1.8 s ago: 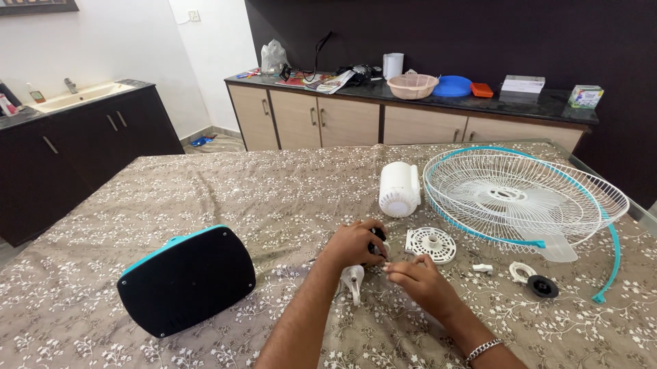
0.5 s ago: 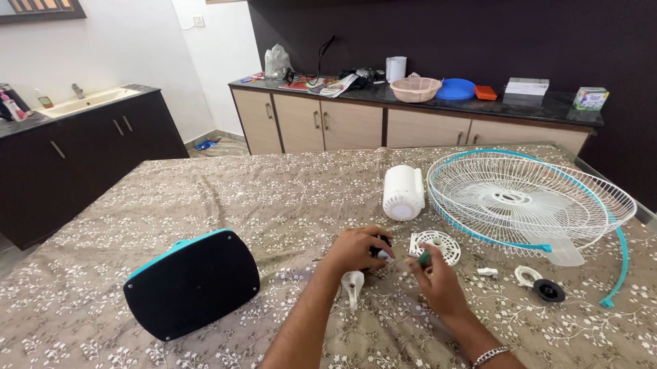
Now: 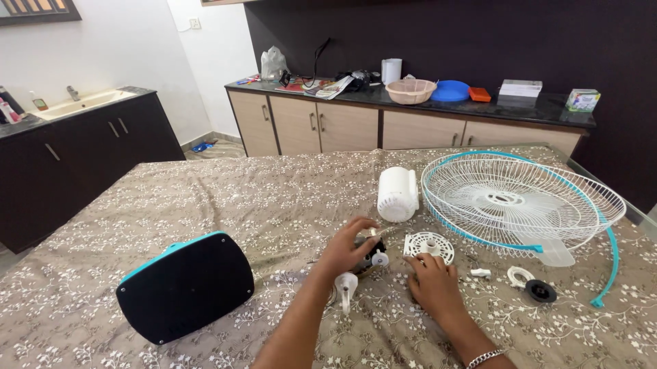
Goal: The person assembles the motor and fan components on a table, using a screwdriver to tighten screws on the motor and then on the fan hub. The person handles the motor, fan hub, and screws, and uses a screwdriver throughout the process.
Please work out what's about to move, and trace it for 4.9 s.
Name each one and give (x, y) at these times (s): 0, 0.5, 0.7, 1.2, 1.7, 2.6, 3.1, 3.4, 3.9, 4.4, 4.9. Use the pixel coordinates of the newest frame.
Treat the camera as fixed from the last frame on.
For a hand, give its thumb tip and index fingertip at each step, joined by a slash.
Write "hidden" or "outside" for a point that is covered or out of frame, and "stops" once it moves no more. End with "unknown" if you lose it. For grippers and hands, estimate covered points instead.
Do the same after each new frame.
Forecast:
fan motor with white bracket: (368, 249) (361, 251) (357, 251) (362, 251) (365, 249) (372, 248) (370, 248) (357, 243) (361, 242) (349, 224) (370, 255)
left hand: (377, 240)/(377, 227) (352, 262)/(335, 236) (341, 270)/(330, 250) (340, 275)/(336, 267) (350, 275)/(353, 266) (368, 270)/(366, 263) (363, 261)/(353, 250) (326, 242)/(342, 254) (355, 229)/(331, 232) (364, 233)/(334, 206) (374, 279)/(372, 244)
right hand: (408, 276)/(406, 258) (392, 281)/(402, 259) (390, 275)/(399, 262) (375, 318)/(374, 267) (412, 280)/(402, 260) (383, 294)/(380, 268) (385, 285)/(385, 270) (382, 280)/(390, 251) (375, 305)/(369, 292) (388, 282)/(390, 271) (390, 279)/(396, 256)

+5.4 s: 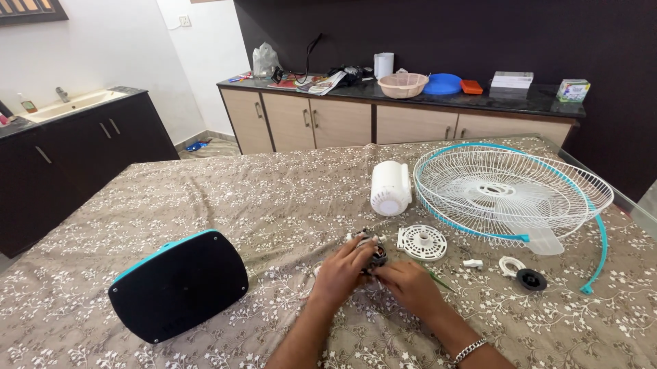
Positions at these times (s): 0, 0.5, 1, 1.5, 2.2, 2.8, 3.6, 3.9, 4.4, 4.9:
round white perforated motor cover: (423, 242) (423, 242) (423, 242) (423, 242) (423, 242) (423, 242) (423, 242) (423, 242) (419, 239) (409, 222)
left hand: (371, 277)/(372, 247) (350, 267)/(348, 253) (353, 276)/(339, 245) (360, 282)/(342, 240) (342, 272)/(346, 247) (354, 285)/(353, 248) (373, 277)/(359, 238) (371, 277)/(359, 242) (372, 274)/(357, 239) (364, 265)/(347, 263)
right hand: (382, 280)/(378, 272) (379, 282)/(375, 271) (378, 282)/(374, 273) (377, 281)/(374, 273) (380, 272)/(382, 267) (369, 303)/(362, 283) (380, 273)/(372, 263) (381, 277)/(376, 267) (411, 251)/(415, 231) (416, 226)/(418, 216)

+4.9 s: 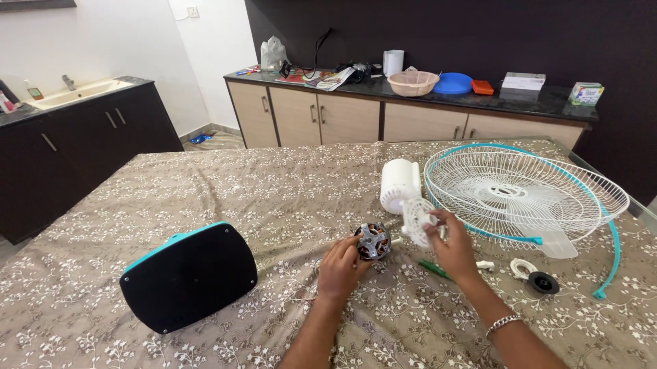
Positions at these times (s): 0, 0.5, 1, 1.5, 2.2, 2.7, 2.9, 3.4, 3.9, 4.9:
fan motor with white bracket: (372, 243) (369, 258) (370, 261) (372, 260) hidden hidden hidden hidden hidden hidden
round white perforated motor cover: (420, 221) (373, 250) (376, 253) (380, 249) (376, 249) (377, 255) (374, 250) (379, 251) (372, 251) (374, 254)
left hand: (373, 263)/(356, 260) (373, 267)/(368, 251) (376, 266)/(367, 252) (363, 289)/(344, 228) (379, 260)/(371, 245) (376, 260)/(373, 252) (374, 258)/(371, 249) (377, 256)/(381, 251) (370, 260)/(376, 253) (372, 264)/(370, 256)
right hand: (426, 226)/(428, 216) (378, 264)/(375, 246) (383, 261)/(379, 245) (388, 252)/(385, 243) (376, 253)/(376, 242) (394, 257)/(410, 218) (382, 275)/(392, 230) (375, 285)/(403, 230) (376, 286)/(393, 236) (373, 288)/(393, 237)

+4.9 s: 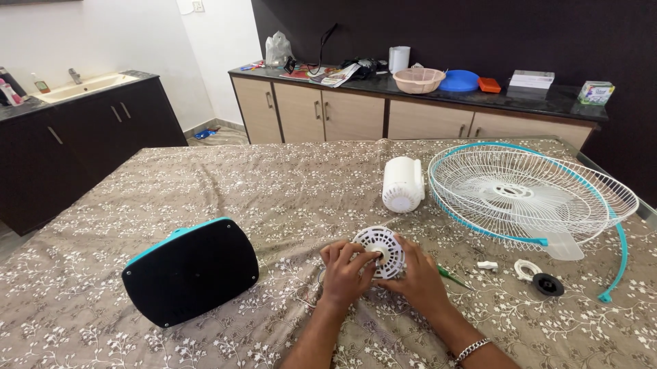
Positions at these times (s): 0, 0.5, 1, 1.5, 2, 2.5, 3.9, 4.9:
right hand: (376, 287)/(397, 235) (377, 284)/(399, 235) (378, 285)/(398, 236) (375, 285)/(400, 238) (375, 287)/(404, 238) (376, 285)/(401, 239) (376, 287)/(405, 237) (416, 243)/(421, 252)

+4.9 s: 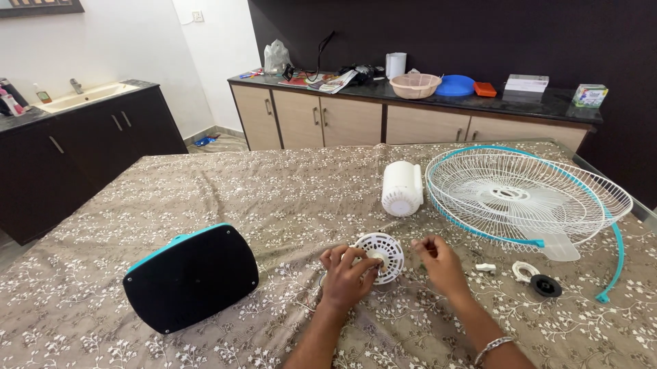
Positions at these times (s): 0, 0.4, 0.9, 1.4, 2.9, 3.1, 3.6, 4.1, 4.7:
small metal screw: hidden hidden hidden hidden (388, 285) (388, 285) (392, 282) (388, 285) (398, 276)
right hand: (415, 245)/(419, 254) (451, 266)/(456, 266) (450, 270)/(451, 270) (437, 260)/(440, 258) (390, 290)/(388, 285) (391, 291)/(388, 285) (392, 286)/(392, 282) (388, 289)/(388, 285) (402, 281)/(399, 278)

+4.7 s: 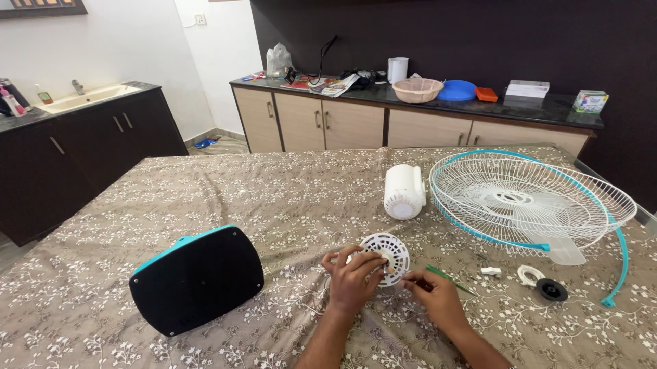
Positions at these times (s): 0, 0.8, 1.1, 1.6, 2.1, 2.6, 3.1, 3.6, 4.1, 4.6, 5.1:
green screwdriver: (445, 276) (445, 276) (445, 276) (445, 276) (445, 276) (445, 276) (446, 267) (453, 240) (431, 271) (424, 274) (415, 265)
small metal screw: (402, 280) (398, 257) (396, 258) (395, 257) (396, 257) (396, 258) hidden hidden hidden hidden hidden
right hand: (406, 284)/(403, 282) (404, 263)/(399, 258) (402, 263)/(399, 258) (398, 260)/(398, 258) (398, 259)/(398, 255) (397, 264)/(402, 260) (431, 268)/(441, 257) (441, 246)/(444, 236) (419, 278)/(422, 266) (411, 280)/(416, 267) (408, 276)/(410, 261)

